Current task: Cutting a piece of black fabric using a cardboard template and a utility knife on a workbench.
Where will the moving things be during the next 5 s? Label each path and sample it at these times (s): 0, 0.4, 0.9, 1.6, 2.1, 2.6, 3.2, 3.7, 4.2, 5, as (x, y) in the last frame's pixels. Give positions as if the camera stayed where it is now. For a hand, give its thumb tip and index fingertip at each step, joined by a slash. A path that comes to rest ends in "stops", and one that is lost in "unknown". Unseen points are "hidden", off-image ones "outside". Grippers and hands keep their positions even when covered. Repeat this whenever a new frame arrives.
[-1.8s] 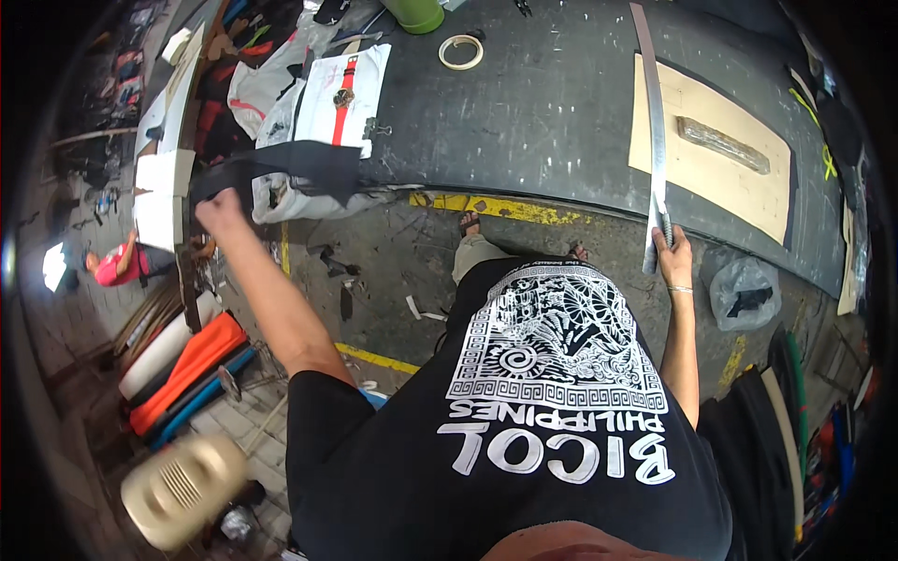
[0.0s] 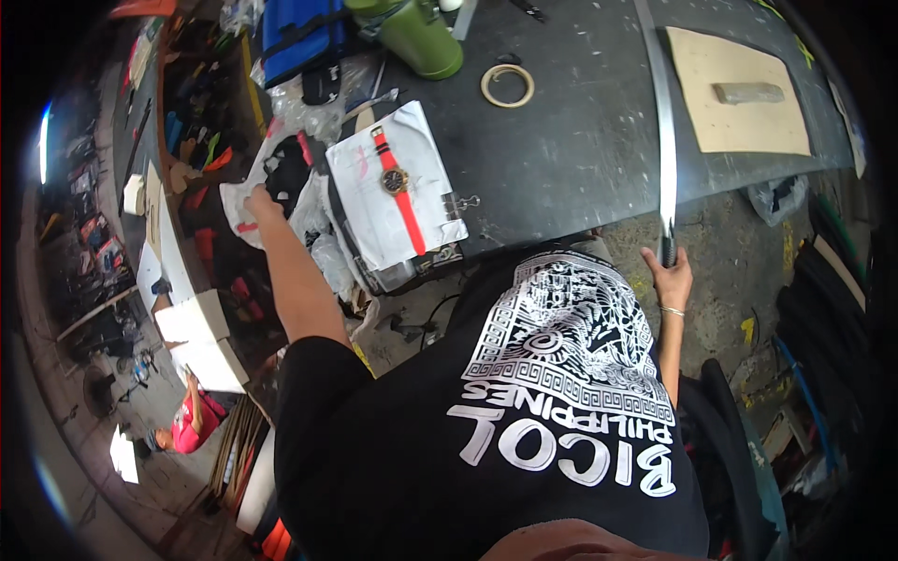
long metal ruler: (665, 119) (689, 140) (740, 145) (777, 130) (777, 117) (782, 124) (782, 131) (784, 135) (774, 135) (784, 130)
utility knife: (668, 247) (691, 263) (741, 283) (787, 230) (788, 187) (783, 175) (792, 179) stops
left hand: (266, 182)/(256, 192) (303, 80)/(272, 84) outside (793, 118)/(788, 104) (774, 99)/(762, 54) (788, 103)/(777, 59) (776, 107)/(762, 52) (783, 108)/(769, 53) unknown
right hand: (648, 250)/(672, 258) (685, 269)/(697, 266) (737, 292)/(747, 290) (783, 235)/(792, 240) (788, 186)/(782, 184) (783, 174)/(773, 176) (787, 173)/(784, 181) (787, 169)/(782, 176) stops

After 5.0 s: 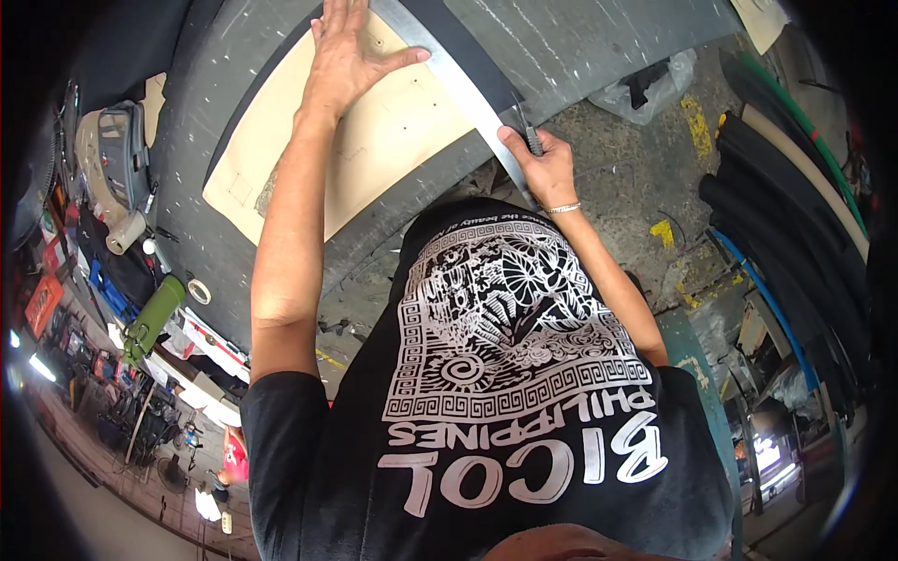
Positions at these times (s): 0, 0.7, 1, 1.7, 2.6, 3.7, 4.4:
utility knife: (532, 137) (533, 138) (534, 138) (533, 136) outside (448, 58) (535, 162)
right hand: (506, 131)/(515, 141) (506, 132)/(514, 142) (507, 131)/(515, 146) (509, 131)/(517, 143) (421, 11)/outside (474, 86)/(452, 39) (551, 186)/(541, 144)

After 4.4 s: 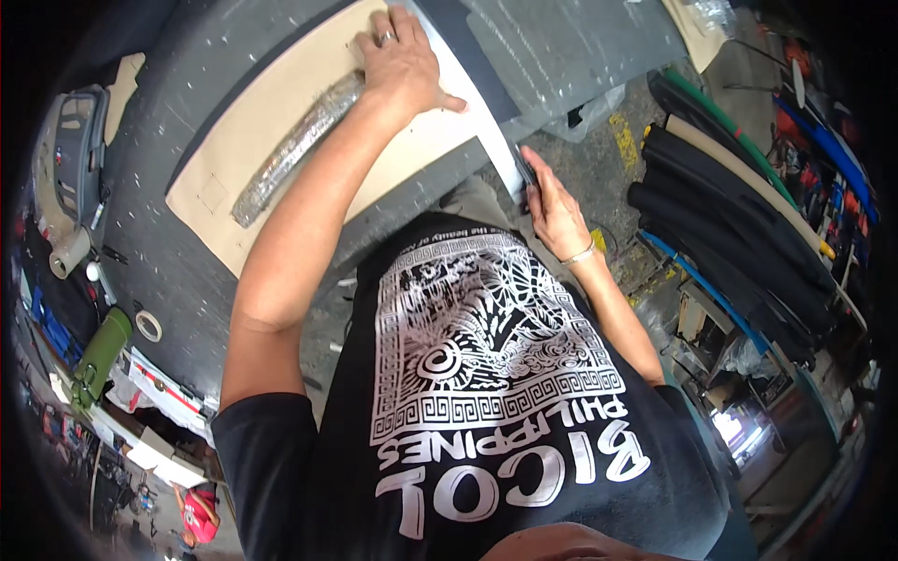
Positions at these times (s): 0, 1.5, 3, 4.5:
long metal ruler: (469, 101) (381, 50) (242, 150) (297, 94)
utility knife: (525, 167) (569, 51) (381, 33) (467, 2)
right hand: (538, 189)/(532, 151) (578, 59)/(568, 33) (393, 35)/(365, 17) outside

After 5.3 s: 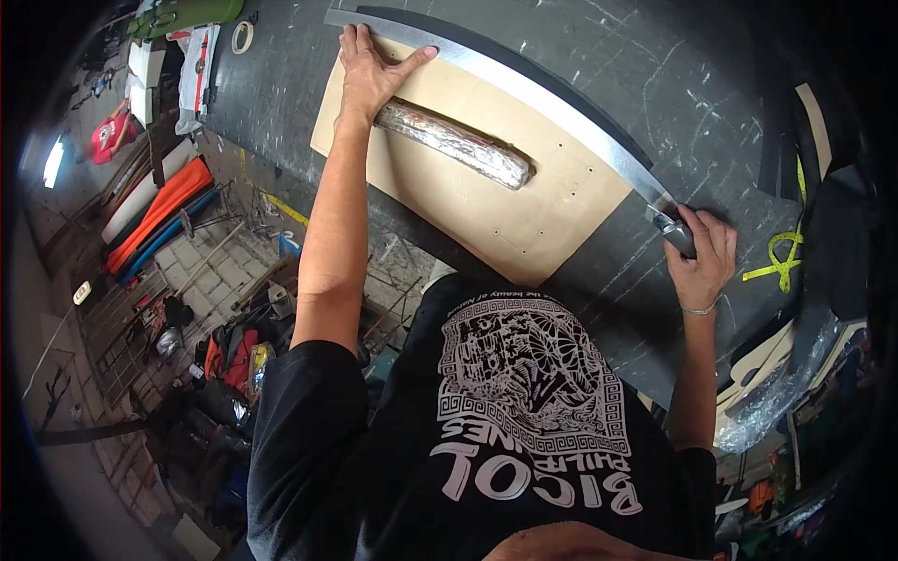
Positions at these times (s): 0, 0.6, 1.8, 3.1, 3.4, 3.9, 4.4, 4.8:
long metal ruler: (530, 93) (528, 92) (538, 98) (538, 85) (518, 81) (533, 86) (568, 109) (543, 82)
utility knife: (675, 231) (674, 233) (674, 235) (551, 77) (534, 80) (567, 99) (684, 202) (613, 110)
left hand: (442, 59)/(363, 26) (441, 62)/(363, 27) (429, 56)/(356, 26) (574, 122)/(490, 32) (570, 123)/(487, 38) (563, 121)/(474, 49) (556, 99)/(460, 32) (500, 62)/(432, 27)
right hand: (684, 232)/(689, 205) (684, 234)/(689, 206) (676, 245)/(688, 210) (587, 101)/(551, 63) (580, 101)/(540, 64) (606, 129)/(573, 85) (703, 232)/(694, 194) (640, 137)/(615, 86)

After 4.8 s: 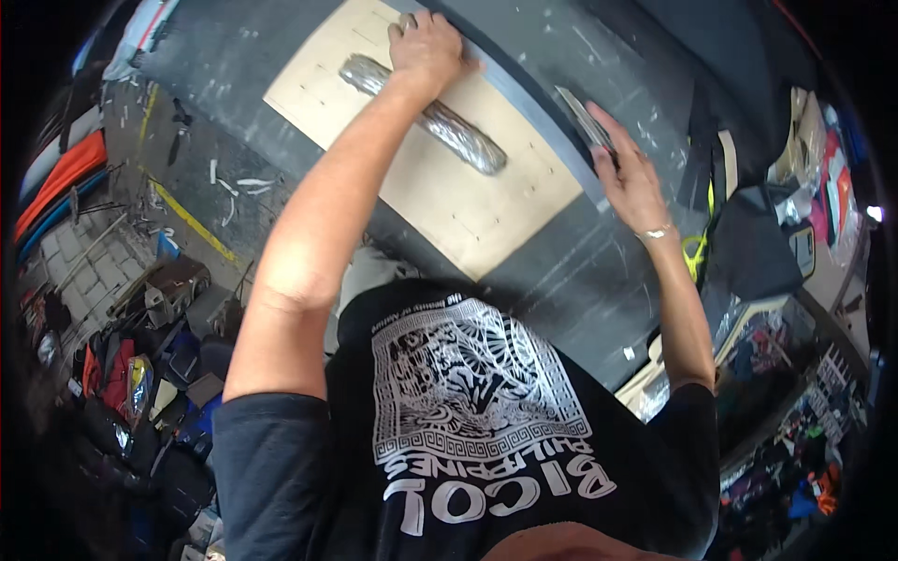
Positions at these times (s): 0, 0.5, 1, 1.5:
long metal ruler: (512, 91) (478, 64) stops
utility knife: (589, 125) outside outside (465, 32)
left hand: (482, 64)/(430, 15) (492, 83)/(428, 3) unknown
right hand: (605, 150)/(598, 107) outside outside (493, 51)/(470, 16)

